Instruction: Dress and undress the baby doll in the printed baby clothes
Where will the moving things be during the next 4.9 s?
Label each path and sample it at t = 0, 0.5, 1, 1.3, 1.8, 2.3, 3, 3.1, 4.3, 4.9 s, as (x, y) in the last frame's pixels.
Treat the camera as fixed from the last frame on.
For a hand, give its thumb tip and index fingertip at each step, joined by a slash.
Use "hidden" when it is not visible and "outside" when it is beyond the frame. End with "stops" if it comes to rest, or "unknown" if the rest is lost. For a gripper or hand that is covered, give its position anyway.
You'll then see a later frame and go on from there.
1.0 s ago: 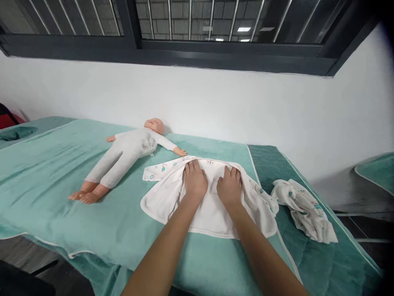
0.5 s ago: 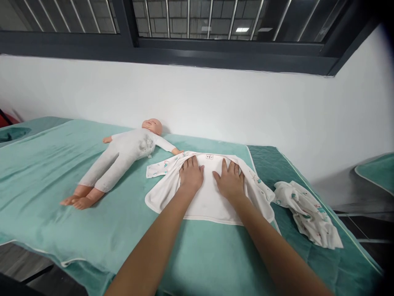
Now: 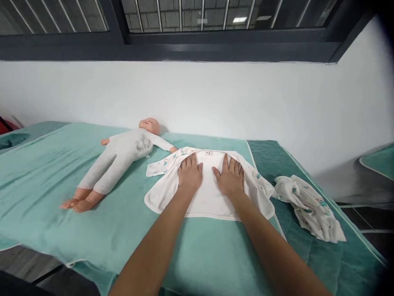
left hand: (201, 163)/(193, 153) (202, 164)/(193, 156) (201, 164)/(194, 153) (201, 165)/(194, 154) (200, 165)/(194, 157) (200, 165)/(196, 163) (151, 171)/(147, 172) (151, 170)/(149, 171) (182, 184)/(180, 188) (198, 207)/(198, 193)
right hand: (215, 168)/(227, 155) (215, 169)/(225, 160) (219, 169)/(223, 160) (218, 170)/(226, 159) (209, 175)/(208, 166) (209, 175)/(213, 165) (211, 176)/(209, 169) stops

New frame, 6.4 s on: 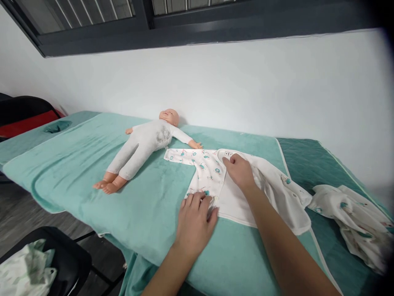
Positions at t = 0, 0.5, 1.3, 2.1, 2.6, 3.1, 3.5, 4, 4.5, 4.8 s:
left hand: (214, 208)/(214, 199) (214, 208)/(213, 200) (215, 208)/(213, 198) (211, 208)/(212, 208) (222, 203)/(222, 203) (225, 208)/(224, 204) (221, 205)/(216, 199) (214, 201)/(215, 200) (185, 177)/(188, 181) (172, 175)/(174, 176)
right hand: (225, 159)/(232, 166) (223, 162)/(229, 167) (222, 163)/(227, 168) (225, 160)/(229, 164) (226, 155)/(230, 159) (224, 161)/(226, 159) (225, 162)/(226, 160) (224, 161)/(225, 160) (211, 151)/(209, 151) (202, 151)/(198, 147)

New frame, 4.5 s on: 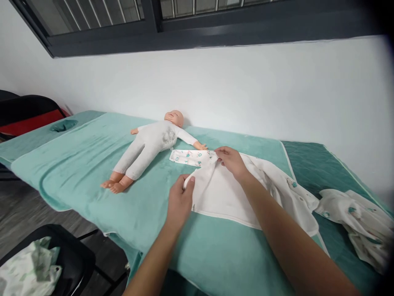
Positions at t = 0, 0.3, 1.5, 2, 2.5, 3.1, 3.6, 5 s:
left hand: (193, 178)/(195, 182) (179, 176)/(181, 177) (195, 188)/(198, 182) (202, 192)/(202, 177) (202, 193)/(204, 180) (202, 191)/(204, 178) (203, 185)/(206, 177) (213, 158)/(208, 151)
right hand: (218, 153)/(215, 153) (207, 152)/(204, 148) (196, 165)/(196, 156) (196, 165)/(197, 155) (200, 161)/(198, 154) (196, 164)/(197, 154) (285, 165)/(284, 167) (274, 170)/(275, 168)

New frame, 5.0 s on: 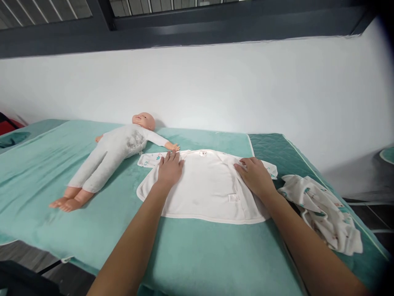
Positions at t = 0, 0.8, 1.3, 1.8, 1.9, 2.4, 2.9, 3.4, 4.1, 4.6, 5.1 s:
left hand: (182, 160)/(179, 153) (182, 161)/(181, 154) (185, 164)/(189, 159) (191, 167)/(192, 157) (191, 167)/(191, 158) (190, 167)/(191, 161) (215, 184)/(208, 185) (203, 167)/(204, 172) (221, 182)/(222, 171) (231, 196)/(227, 185) (246, 212)/(254, 208)
right hand: (237, 165)/(240, 162) (242, 169)/(249, 171) (232, 180)/(242, 182) (223, 182)/(221, 182) (226, 180)/(225, 184) (229, 185)/(223, 187) (227, 171)/(226, 169) (240, 167)/(238, 160) (214, 163)/(216, 169) (229, 155)/(231, 160) (234, 155)/(236, 162)

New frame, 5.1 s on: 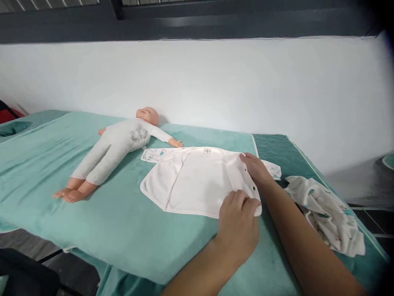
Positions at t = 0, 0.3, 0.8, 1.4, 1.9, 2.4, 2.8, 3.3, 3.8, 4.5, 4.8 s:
left hand: (250, 210)/(258, 207) (262, 221)/(264, 221) (267, 229)/(272, 225) (269, 233)/(282, 225) (273, 235)/(272, 227) (272, 235)/(269, 234) (273, 237)/(267, 236) (271, 236)/(266, 236) (243, 194)/(247, 195) unknown
right hand: (240, 153)/(240, 160) (242, 155)/(242, 158) (242, 155)/(242, 151) (243, 156)/(239, 151) (224, 173)/(218, 163) (222, 174)/(218, 161) (217, 179)/(212, 165) (217, 177)/(214, 164) (218, 176)/(214, 164) (216, 177)/(214, 164) (218, 171)/(218, 159)

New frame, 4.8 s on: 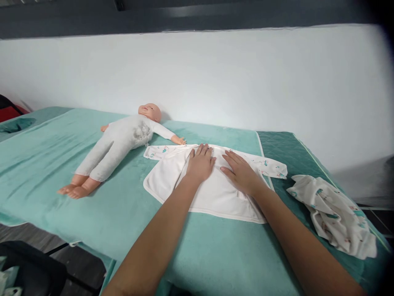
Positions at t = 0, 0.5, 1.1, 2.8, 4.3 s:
baby doll: (124, 136) (124, 136) (124, 136) (212, 160) (218, 169)
left hand: (214, 157)/(212, 148) (213, 158)/(214, 155) (185, 159)/(189, 152) (197, 175)/(198, 161) (194, 176)/(198, 167)
right hand: (222, 168)/(222, 156) (223, 167)/(224, 155) (219, 168)/(218, 158) (218, 129)/(225, 130) (184, 146)/(190, 141)

